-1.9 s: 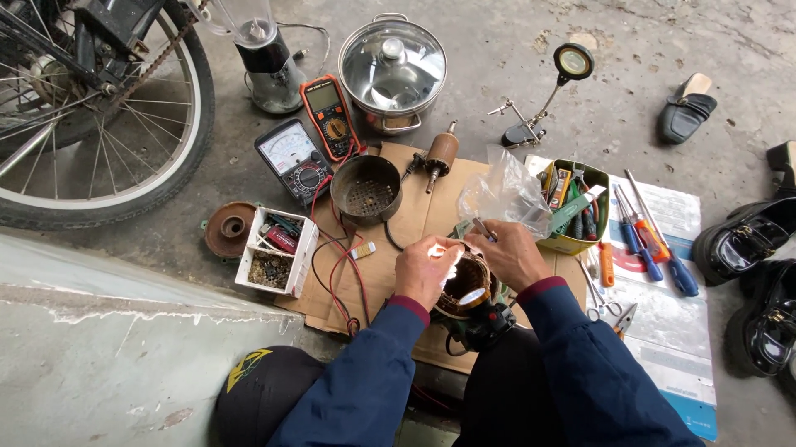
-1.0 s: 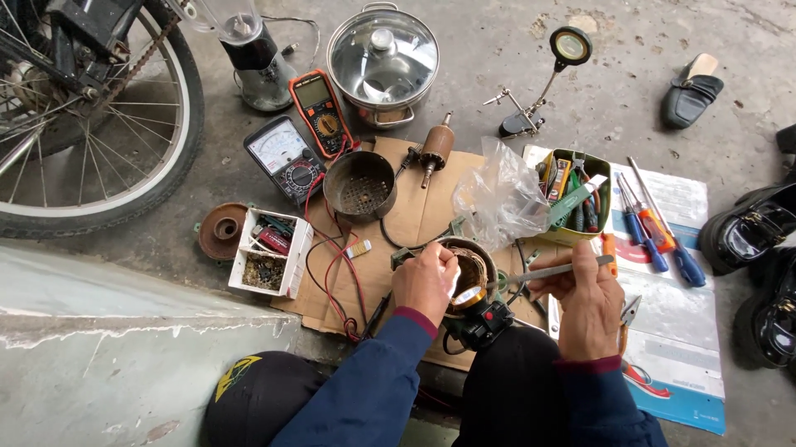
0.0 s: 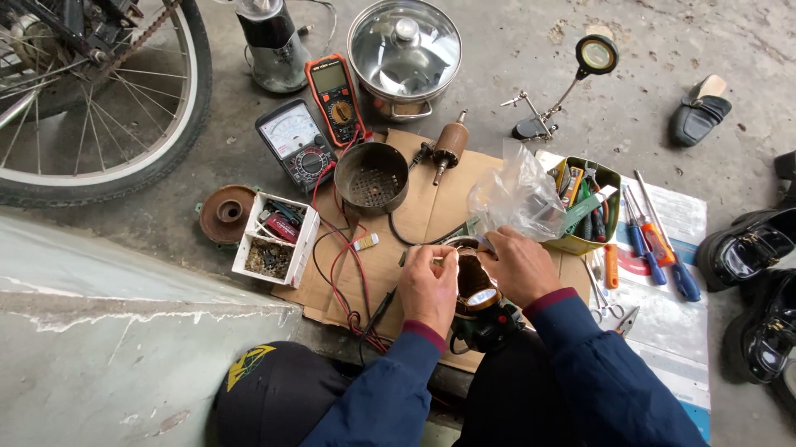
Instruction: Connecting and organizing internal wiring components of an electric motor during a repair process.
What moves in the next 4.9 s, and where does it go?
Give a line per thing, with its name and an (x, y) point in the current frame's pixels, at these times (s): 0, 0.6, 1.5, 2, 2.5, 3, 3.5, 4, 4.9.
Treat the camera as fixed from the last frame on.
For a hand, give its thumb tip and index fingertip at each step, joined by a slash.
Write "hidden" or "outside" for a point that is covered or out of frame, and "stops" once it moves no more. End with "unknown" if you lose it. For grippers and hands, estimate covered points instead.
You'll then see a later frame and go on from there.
long metal tweezers: (488, 246) (489, 244) (576, 238) (570, 263) (552, 250) (517, 222) (499, 214) (529, 242) (513, 252)
right hand: (482, 257)/(487, 253) (482, 254)/(489, 251) (586, 209)/(576, 237) (561, 261)/(566, 257) (541, 248)/(549, 247) (506, 214)/(518, 219) (491, 208)/(506, 210) (502, 245)/(512, 239) (490, 251)/(493, 250)

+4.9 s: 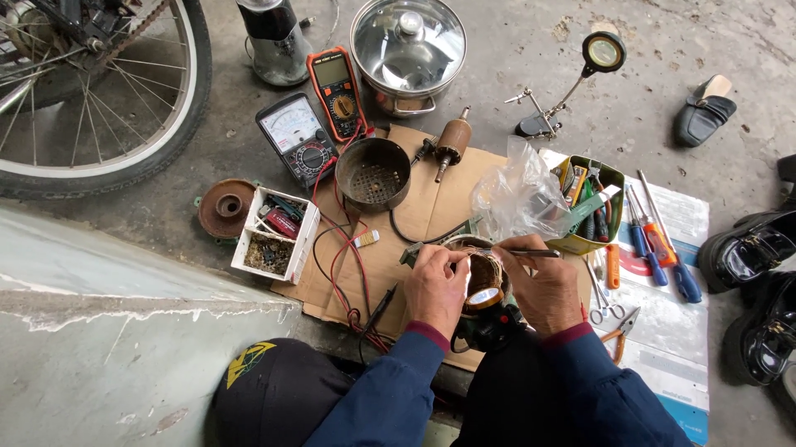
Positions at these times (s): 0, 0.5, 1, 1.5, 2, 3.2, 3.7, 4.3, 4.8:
long metal tweezers: (516, 252) (496, 252) (500, 253) (541, 235) (542, 235) (544, 236) (540, 236) stops
right hand: (493, 251)/(497, 250) (486, 251)/(490, 248) (485, 252)/(488, 248) (513, 232)/(521, 234) stops

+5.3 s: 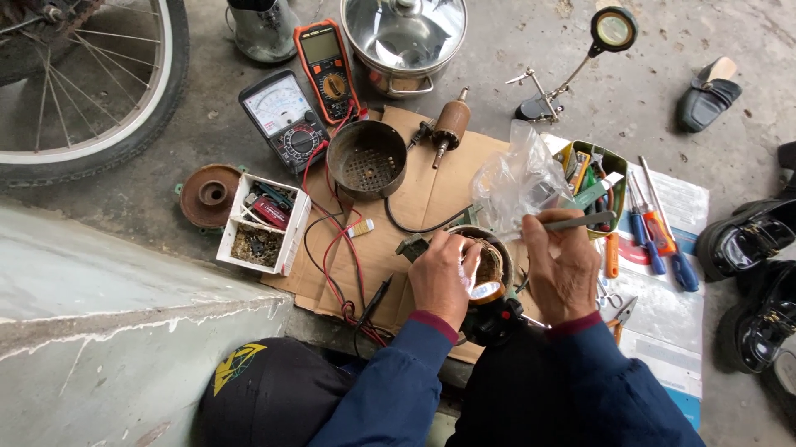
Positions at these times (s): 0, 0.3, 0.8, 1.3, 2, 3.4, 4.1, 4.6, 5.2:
long metal tweezers: (560, 225) (491, 227) (490, 235) (486, 234) (510, 206) (504, 223) (492, 185) (476, 215) (479, 215)
left hand: (480, 248)/(471, 250) (480, 248)/(472, 251) (479, 247)/(473, 249) (479, 250)/(473, 250) (475, 253)/(471, 246) (453, 248)/(455, 228) (453, 250)/(457, 230) (461, 250)/(461, 235) (468, 246)/(465, 246)
right hand: (527, 218)/(536, 219) (502, 237)/(492, 224) (494, 245)/(489, 231) (493, 243)/(489, 231) (503, 220)/(503, 212) (500, 243)/(497, 241) (485, 201)/(481, 205) (475, 230)/(471, 231) (479, 231)/(473, 228)

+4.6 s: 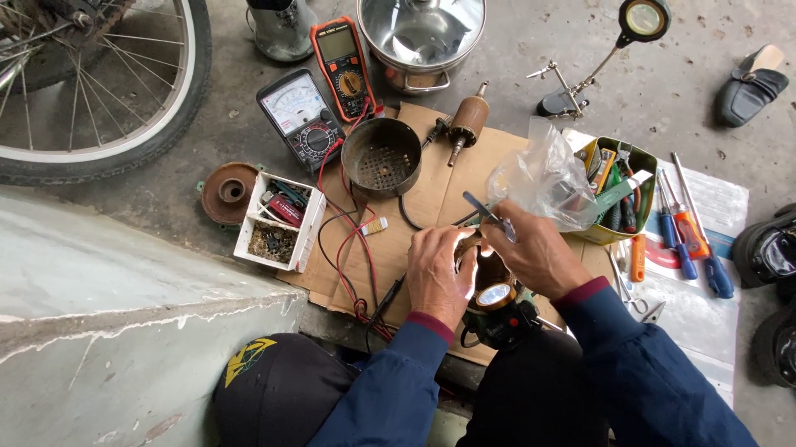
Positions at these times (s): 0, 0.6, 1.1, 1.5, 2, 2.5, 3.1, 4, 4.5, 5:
long metal tweezers: (488, 214) (491, 214) (637, 236) (601, 261) (596, 261) (597, 259) (594, 258) (590, 257) (595, 256) (596, 254)
left hand: (474, 249)/(473, 234) (481, 245)/(477, 245) (470, 260)/(467, 255) (493, 255)/(490, 253) (483, 260)/(482, 244) (480, 257)/(474, 249) (478, 258)/(474, 245) (475, 255)/(473, 241) (473, 250)/(473, 235) (474, 249)/(473, 237)
right hand: (487, 229)/(483, 229) (491, 230)/(485, 227) (651, 209)/(612, 230) (602, 247)/(594, 247) (598, 249)/(590, 246) (598, 247)/(588, 246) (595, 248)/(587, 246) (591, 246)/(584, 245) (596, 244)/(587, 244) (596, 242)/(588, 243)

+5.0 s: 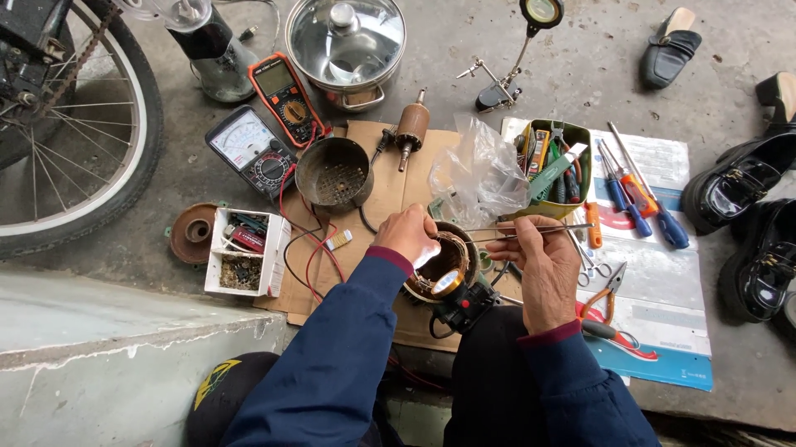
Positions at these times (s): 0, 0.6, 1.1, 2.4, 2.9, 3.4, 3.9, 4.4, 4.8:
long metal tweezers: (530, 231) (519, 234) (514, 235) (491, 227) (491, 227) (509, 224) (489, 233) stops
left hand: (432, 246)/(430, 235) (435, 251)/(429, 241) (437, 251)/(431, 241) (430, 260)/(425, 245) (433, 258)/(425, 246) (431, 260)/(432, 256) (432, 260)/(425, 251) (433, 260)/(425, 249) (429, 260)/(429, 255)
right hand: (527, 219)/(523, 222) (502, 231)/(509, 227) (498, 234)/(503, 231) (475, 220)/(481, 224) (480, 219)/(484, 223) (498, 215)/(502, 219) (486, 223)/(492, 227) stops

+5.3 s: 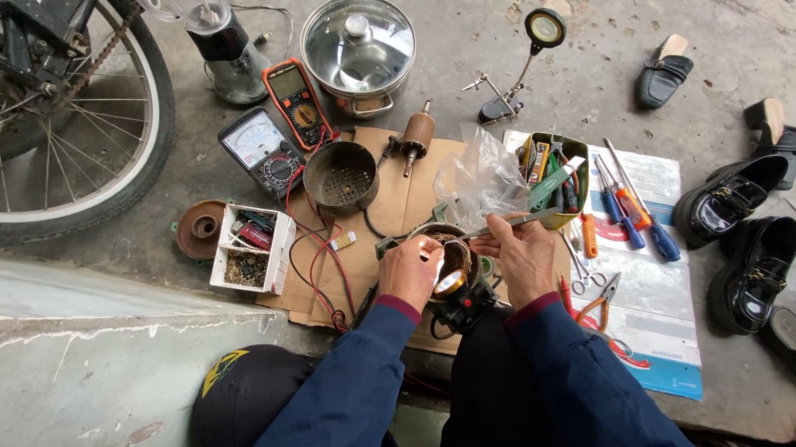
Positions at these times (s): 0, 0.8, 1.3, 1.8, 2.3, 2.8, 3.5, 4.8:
long metal tweezers: (506, 225) (534, 219) (533, 220) (530, 222) (531, 221) (524, 225) (517, 228) (517, 230)
right hand: (497, 215)/(499, 222) (527, 207)/(528, 211) (528, 207)/(529, 211) (523, 209)/(525, 212) (522, 210)/(525, 215) (515, 213)/(517, 218) (505, 218)/(509, 222) (508, 221)/(511, 224)

